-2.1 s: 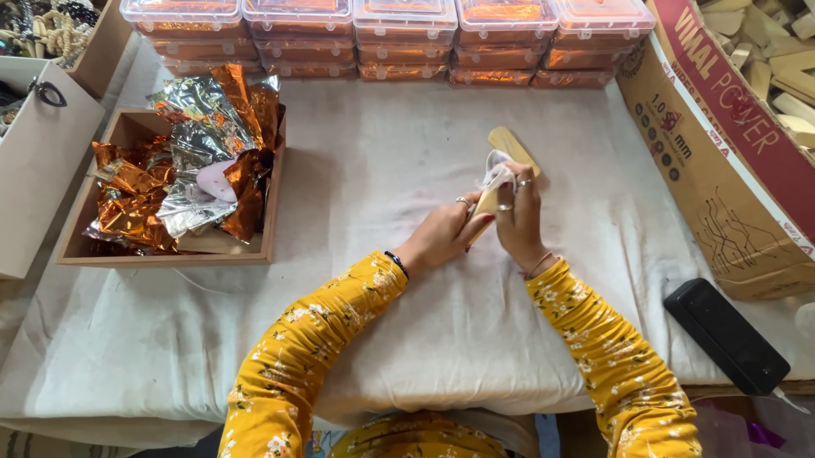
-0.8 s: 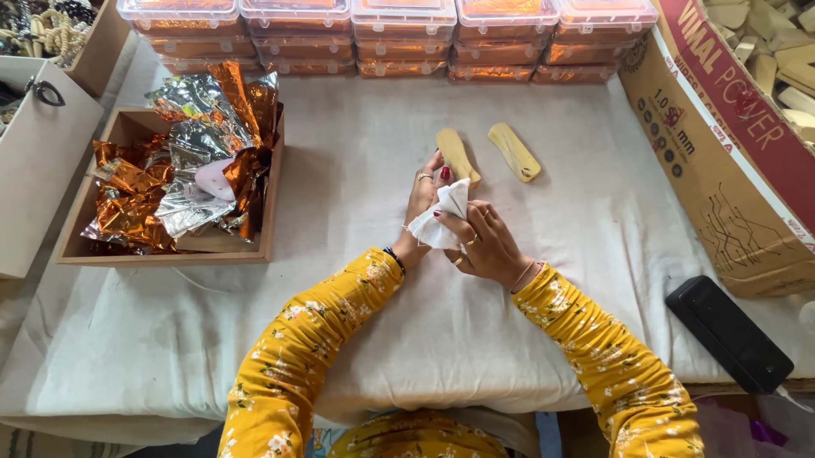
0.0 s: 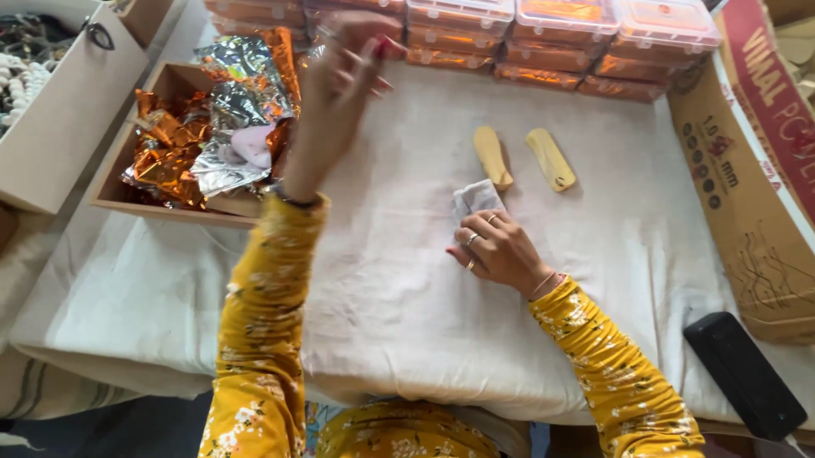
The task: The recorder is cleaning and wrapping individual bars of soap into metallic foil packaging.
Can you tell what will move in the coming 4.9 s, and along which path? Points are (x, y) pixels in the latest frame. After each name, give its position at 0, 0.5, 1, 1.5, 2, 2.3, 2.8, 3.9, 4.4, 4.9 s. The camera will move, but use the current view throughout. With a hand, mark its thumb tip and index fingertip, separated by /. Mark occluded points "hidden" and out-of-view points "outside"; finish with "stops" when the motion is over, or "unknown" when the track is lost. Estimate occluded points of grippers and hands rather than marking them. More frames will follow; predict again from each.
white cleaning cloth: (478, 202) (498, 230) (531, 224) stops
orange and silver foil sheet: (166, 130) (166, 130) (166, 130) (168, 132) (168, 121) (99, 71) (426, 130) (452, 189) (444, 188) (444, 182)
left hand: (381, 47)/(390, 32) (144, 104)/(93, 93) (135, 86)/(94, 70) (167, 106)/(161, 104) (151, 122)/(137, 88) (79, 70)/outside (465, 183)/(481, 159) (452, 241)/(431, 153) (430, 173)/(425, 151) (418, 155)/(372, 127)
right hand: (450, 254)/(462, 237) (477, 219)/(497, 215) (340, 134)/(356, 135) (356, 140)/(361, 138) (364, 157)/(368, 154) (382, 153)/(386, 146) (509, 137)/(481, 124) (482, 165)/(505, 138) (413, 272)/(402, 245) (423, 246)/(419, 237)

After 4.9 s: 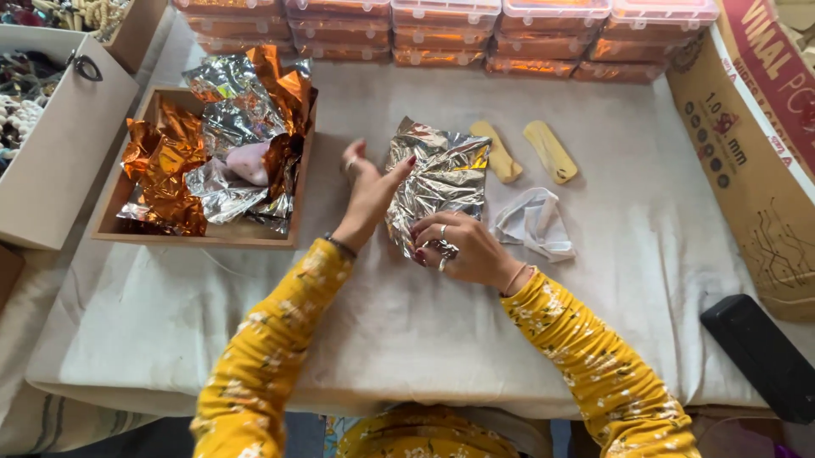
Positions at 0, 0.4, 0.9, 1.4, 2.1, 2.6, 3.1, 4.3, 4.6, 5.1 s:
pale yellow soap bar: (497, 151) (497, 151) (497, 151) (497, 151) (497, 151) (497, 151) (497, 151) hidden hidden (454, 146)
pale yellow soap bar: (550, 151) (550, 151) (550, 151) (550, 151) (546, 139) (547, 121) (524, 133) (497, 139) (494, 139) (466, 135)
orange and silver foil sheet: (439, 186) (425, 190) (414, 195) (419, 192) (425, 193) (424, 199) (420, 188) (431, 191) (433, 193) (442, 192)
left hand: (412, 159)/(362, 135) (397, 219)/(382, 196) (370, 200)/(362, 193) (434, 187)/(437, 172) (461, 228)/(446, 169) (460, 225)/(444, 168) (425, 198)/(445, 165) (461, 260)/(444, 191) (463, 256)/(450, 190) (477, 253)/(462, 198)
right hand: (423, 252)/(419, 244) (435, 227)/(435, 207) (427, 245)/(419, 200) (431, 256)/(432, 213) (531, 150)/(555, 131) (546, 115)/(564, 104) (552, 123)/(549, 126) (489, 161)/(513, 136) (490, 162)/(513, 129) (469, 165)/(476, 132)

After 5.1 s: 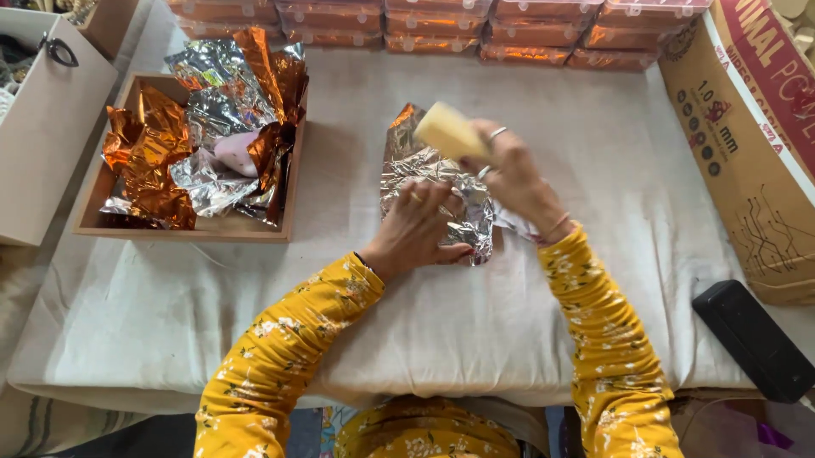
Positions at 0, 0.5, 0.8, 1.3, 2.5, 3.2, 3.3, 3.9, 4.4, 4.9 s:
pale yellow soap bar: (443, 141) (434, 185) (429, 210) hidden hidden hidden hidden hidden hidden hidden
pale yellow soap bar: (456, 130) (426, 183) (427, 192) (428, 188) (444, 183) hidden hidden hidden hidden hidden
orange and silver foil sheet: (433, 188) (431, 205) (433, 175) (430, 166) (431, 172) (436, 173) (435, 174) (431, 184) (439, 176) (438, 177)
left hand: (469, 250)/(453, 195) (419, 268)/(419, 233) (411, 258)/(406, 249) (406, 221)/(405, 212) (405, 172)/(407, 171) (399, 161)/(396, 161) (396, 160)/(393, 162) (362, 192)/(356, 161) (444, 218)/(438, 171) (432, 215)/(433, 179)
right hand: (460, 161)/(467, 127) (448, 200)/(438, 172) (452, 207)/(439, 177) (449, 209)/(440, 177) (475, 183)/(470, 175) (477, 163)/(484, 163) (477, 164)/(483, 164) (473, 168)/(479, 167) (474, 168)/(478, 168) (484, 170)/(483, 161)

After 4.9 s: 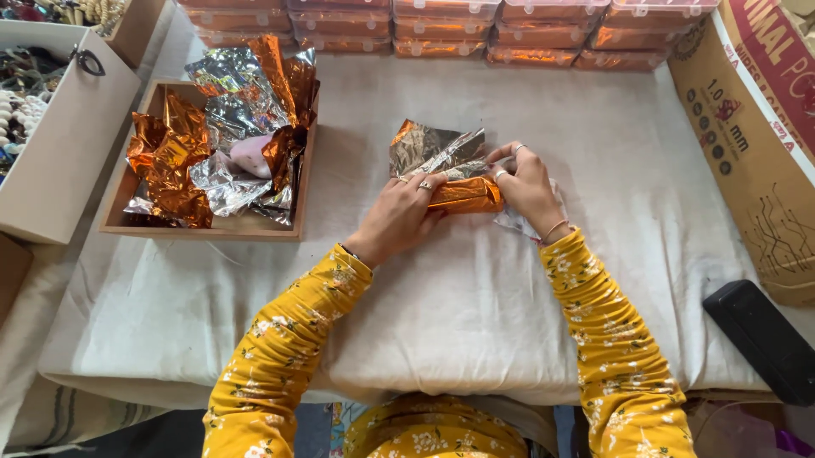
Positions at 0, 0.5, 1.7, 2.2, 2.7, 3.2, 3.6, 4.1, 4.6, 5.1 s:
orange and silver foil sheet: (447, 174) (440, 166) (443, 171) (441, 175) (454, 199) (458, 196) (460, 202) (446, 203) (434, 203) (434, 206)
left hand: (440, 213)/(442, 176) (437, 206)/(438, 173) (408, 169)/(399, 173) (400, 165)/(398, 156) (441, 230)/(443, 192) (439, 227)/(443, 187) (439, 226)/(438, 198) (439, 218)/(435, 197) (422, 194)/(405, 151) (401, 179)/(401, 170)
right hand: (493, 168)/(493, 159) (455, 218)/(446, 185) (461, 202)/(453, 170) (462, 204)/(457, 171) (472, 184)/(472, 160) (485, 161)/(487, 154) (477, 173)/(472, 169) (460, 236)/(460, 206) (462, 227)/(464, 210) (466, 223)/(467, 208)

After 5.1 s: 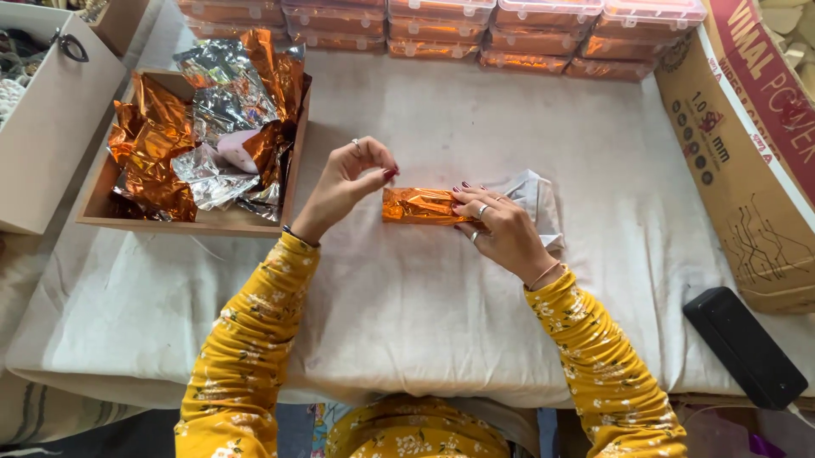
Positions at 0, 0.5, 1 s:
orange and silver foil sheet: (427, 206) (449, 204) (448, 206)
left hand: (394, 178)/(394, 170) (433, 221)/(443, 205) (431, 215)/(436, 208)

